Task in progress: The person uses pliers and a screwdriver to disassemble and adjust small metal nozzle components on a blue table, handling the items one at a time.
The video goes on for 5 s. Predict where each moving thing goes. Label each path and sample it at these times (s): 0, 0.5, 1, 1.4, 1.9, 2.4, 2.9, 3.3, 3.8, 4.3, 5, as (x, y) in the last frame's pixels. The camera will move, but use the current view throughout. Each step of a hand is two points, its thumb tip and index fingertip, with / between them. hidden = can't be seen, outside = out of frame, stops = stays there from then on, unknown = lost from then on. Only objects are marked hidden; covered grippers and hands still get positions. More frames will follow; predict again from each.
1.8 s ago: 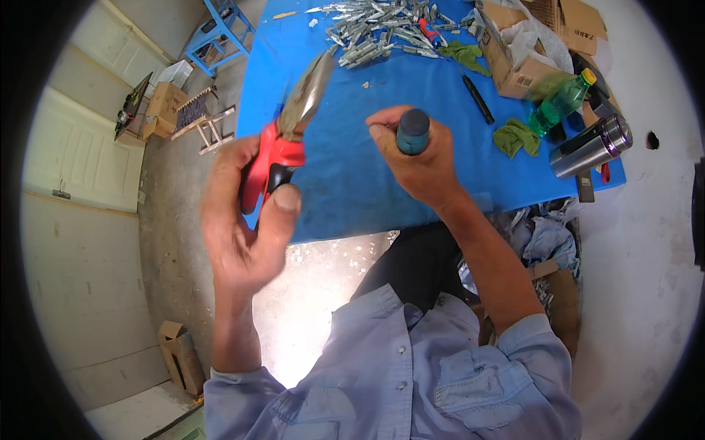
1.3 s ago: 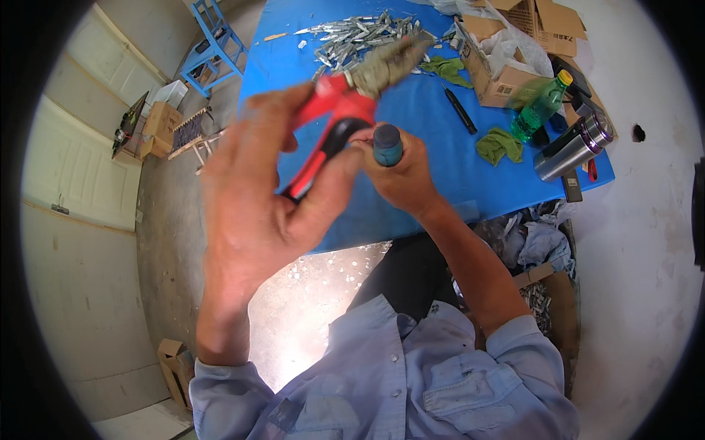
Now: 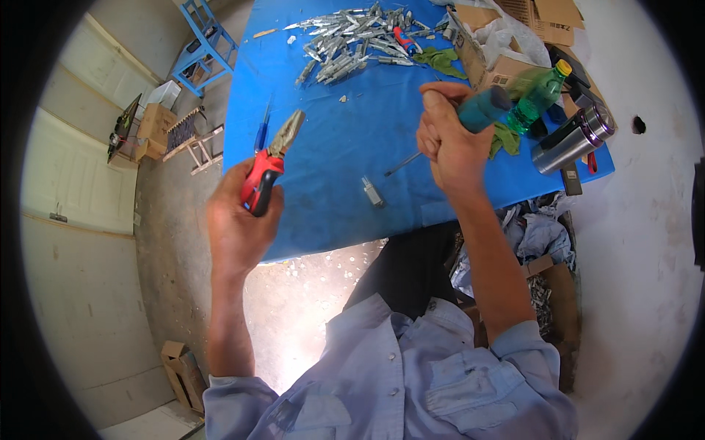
red and black pliers: (270, 165) (294, 203) stops
teal-handled screwdriver: (469, 118) (415, 163) (393, 200) (405, 208) (411, 222) (422, 222) (417, 225) (413, 228) (416, 219) (451, 201) (435, 196)
small metal nozzle body: (373, 195) (373, 195) (374, 190) (381, 204) (384, 220) (390, 222) (391, 222) (389, 219) (389, 216) stops
small white insert with metal pins: (366, 183) (366, 183) (369, 184) (372, 200) (373, 213) (379, 216) stops
left hand: (275, 190)/(264, 167) (303, 220)/(285, 203) (304, 218)/(285, 200) (310, 214)/(299, 196) (364, 214)/(369, 221) (369, 215)/(373, 223) (371, 220)/(372, 226) (370, 221)/(367, 212) (364, 227)/(371, 219) stops
right hand: (424, 96)/(426, 91) (390, 168)/(402, 162) (382, 205)/(390, 195) (390, 212)/(396, 205) (387, 229)/(391, 216) (394, 229)/(397, 227) (396, 228)/(399, 216) (405, 232)/(398, 212) (403, 222)/(405, 209) (411, 201)/(420, 196) (410, 197)/(422, 184)

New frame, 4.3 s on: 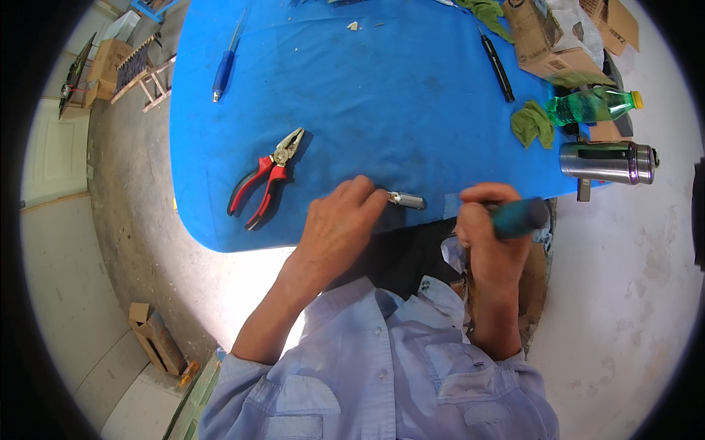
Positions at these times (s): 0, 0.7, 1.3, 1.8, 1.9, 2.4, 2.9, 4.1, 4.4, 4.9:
teal-handled screwdriver: (507, 221) (530, 255) (514, 259) (510, 277) (515, 281) (517, 288) (508, 284) (492, 239) (480, 272) (367, 282)
small metal nozzle body: (408, 200) (409, 199) (410, 197) (411, 197) (412, 197) (412, 197) (411, 197) (413, 190) (413, 190) (419, 191)
right hand: (456, 207)/(464, 197) (500, 249)/(504, 218) (476, 262)/(520, 228) (464, 279)/(514, 247) (470, 282)/(518, 249) (481, 292)/(526, 254) (466, 285)/(516, 253) (431, 208)/(479, 206) (413, 241)/(459, 239) (328, 262)/(357, 253)

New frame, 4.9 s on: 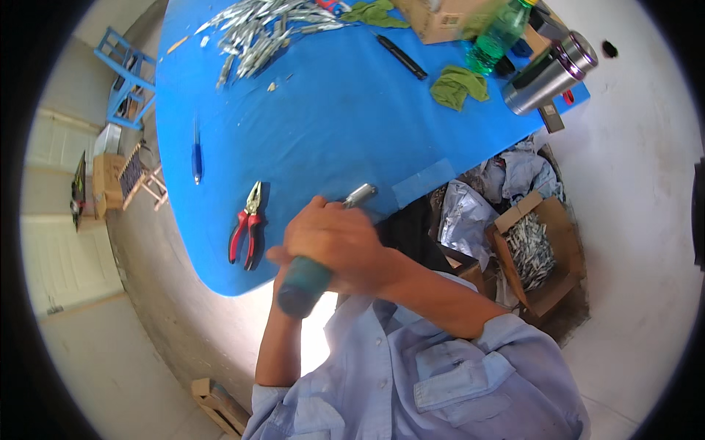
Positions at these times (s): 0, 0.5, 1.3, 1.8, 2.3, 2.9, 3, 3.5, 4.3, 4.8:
red and black pliers: (249, 220) (249, 220) (249, 220) (240, 238) (179, 274) (190, 276) (223, 254) hidden (102, 314) (252, 256)
teal-handled screwdriver: (308, 275) (263, 272) (258, 228) (286, 216) (287, 203) (276, 210) (273, 217) (276, 200) (294, 193) (299, 204)
small metal nozzle body: (360, 195) (374, 181) stops
small white insert with metal pins: (347, 203) (363, 191) stops
left hand: (338, 232)/(336, 224) (189, 279)/(227, 237) (212, 250)/(232, 178) (259, 241)/(234, 235) (197, 323)/(187, 266) (231, 290)/(173, 249) (243, 284)/(211, 246) unknown
right hand: (278, 267)/(285, 252) (267, 252)/(269, 245) (247, 237)/(258, 210) (263, 223)/(281, 206) (264, 213)/(279, 195) (258, 214)/(279, 199) (258, 218)/(277, 203) (261, 203)/(280, 190) (276, 193)/(301, 179) (277, 196)/(303, 183)

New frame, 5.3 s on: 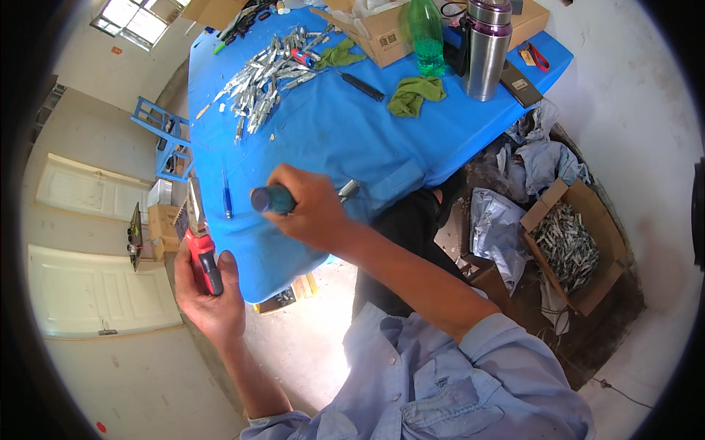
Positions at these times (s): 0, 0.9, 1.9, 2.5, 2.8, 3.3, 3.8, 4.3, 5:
red and black pliers: (201, 243) (247, 231) (270, 232) stops
teal-handled screwdriver: (281, 199) (430, 115) (366, 184) (404, 224) (413, 233) (427, 246) (440, 253) (456, 243) (465, 243)
small metal nozzle body: (348, 190) (348, 190) (345, 187) (374, 235) (380, 248) (393, 253) (403, 254) (421, 243) (426, 239)
small white insert with metal pins: (340, 199) (340, 199) (337, 190) (361, 237) (369, 249) (380, 256) (375, 251) (377, 258) (347, 249)
left hand: (224, 253)/(197, 236) (262, 243)/(250, 237) (324, 229)/(315, 218) (356, 241)/(360, 235) (361, 249)/(367, 247) (374, 254)/(380, 253) (364, 249)/(372, 254) (367, 255)/(373, 260) (335, 246)/(341, 244)
right hand: (259, 203)/(276, 193) (368, 109)/(386, 117) (365, 188)/(359, 176) (383, 239)/(382, 229) (390, 252)/(387, 244) (411, 258)/(400, 245) (431, 261)/(410, 246) (429, 253)/(427, 235) (436, 251)/(436, 235)

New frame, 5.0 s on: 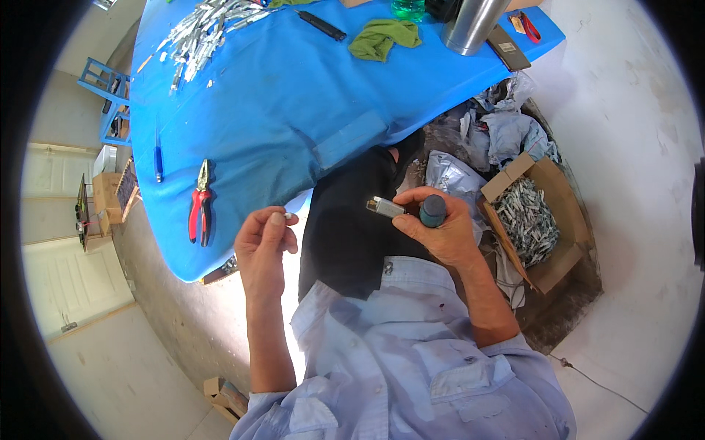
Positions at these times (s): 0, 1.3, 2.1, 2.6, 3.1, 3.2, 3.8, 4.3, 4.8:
teal-handled screwdriver: (433, 213) (441, 233) (426, 222) (428, 207) (385, 227) (381, 225) (384, 214) (377, 208) (393, 202)
small metal nozzle body: (387, 207) (411, 226) (390, 220) hidden hidden hidden hidden hidden hidden
small white insert with metal pins: (289, 217) (221, 134) hidden hidden hidden hidden hidden hidden hidden
left hand: (274, 213)/(282, 211) (220, 140)/(230, 133) (394, 244)/(388, 214) (285, 257)/(282, 253) (319, 327)/(315, 335) (309, 319)/(306, 327) (224, 300)/(224, 300) (147, 249)/(149, 244) (166, 228)/(168, 226)
right hand: (397, 221)/(398, 202) (417, 236)/(424, 216) (404, 228)/(408, 209) (389, 213)/(393, 194) (363, 238)/(370, 224) (362, 235)/(370, 222) (363, 226)/(377, 217) (359, 225)/(376, 216) (373, 222)/(389, 209)

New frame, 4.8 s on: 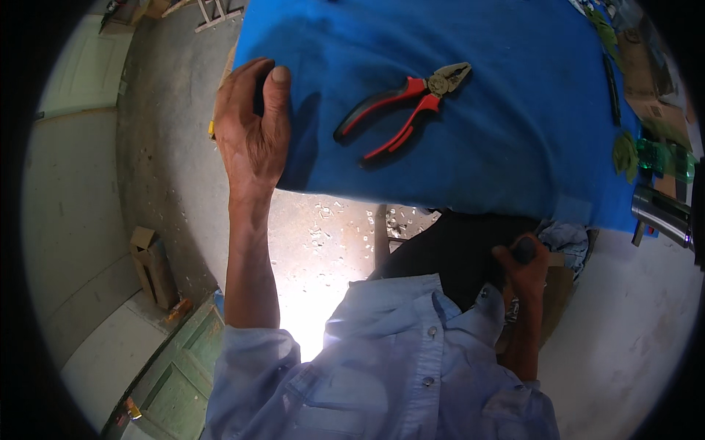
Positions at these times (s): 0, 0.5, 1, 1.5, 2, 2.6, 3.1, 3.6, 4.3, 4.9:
teal-handled screwdriver: (523, 252) (526, 248) (524, 248) (521, 247) (518, 249) (542, 245) (566, 195) (578, 189) stops
left hand: (290, 74)/(273, 64) (289, 75)/(274, 66) (290, 77)/(276, 69) (289, 74)/(274, 70) (288, 73)/(272, 65) (272, 77)/(262, 70) (288, 92)/(269, 76) (438, 193)/(448, 187) (456, 210)/(479, 187) (447, 234)/(473, 195)
right hand: (495, 250)/(513, 251) (493, 251)/(510, 245) (493, 248)/(509, 242) (492, 246)/(510, 249) (492, 248)/(504, 247) (517, 247)/(553, 236) (537, 191)/(557, 179) (549, 181)/(566, 174) stops

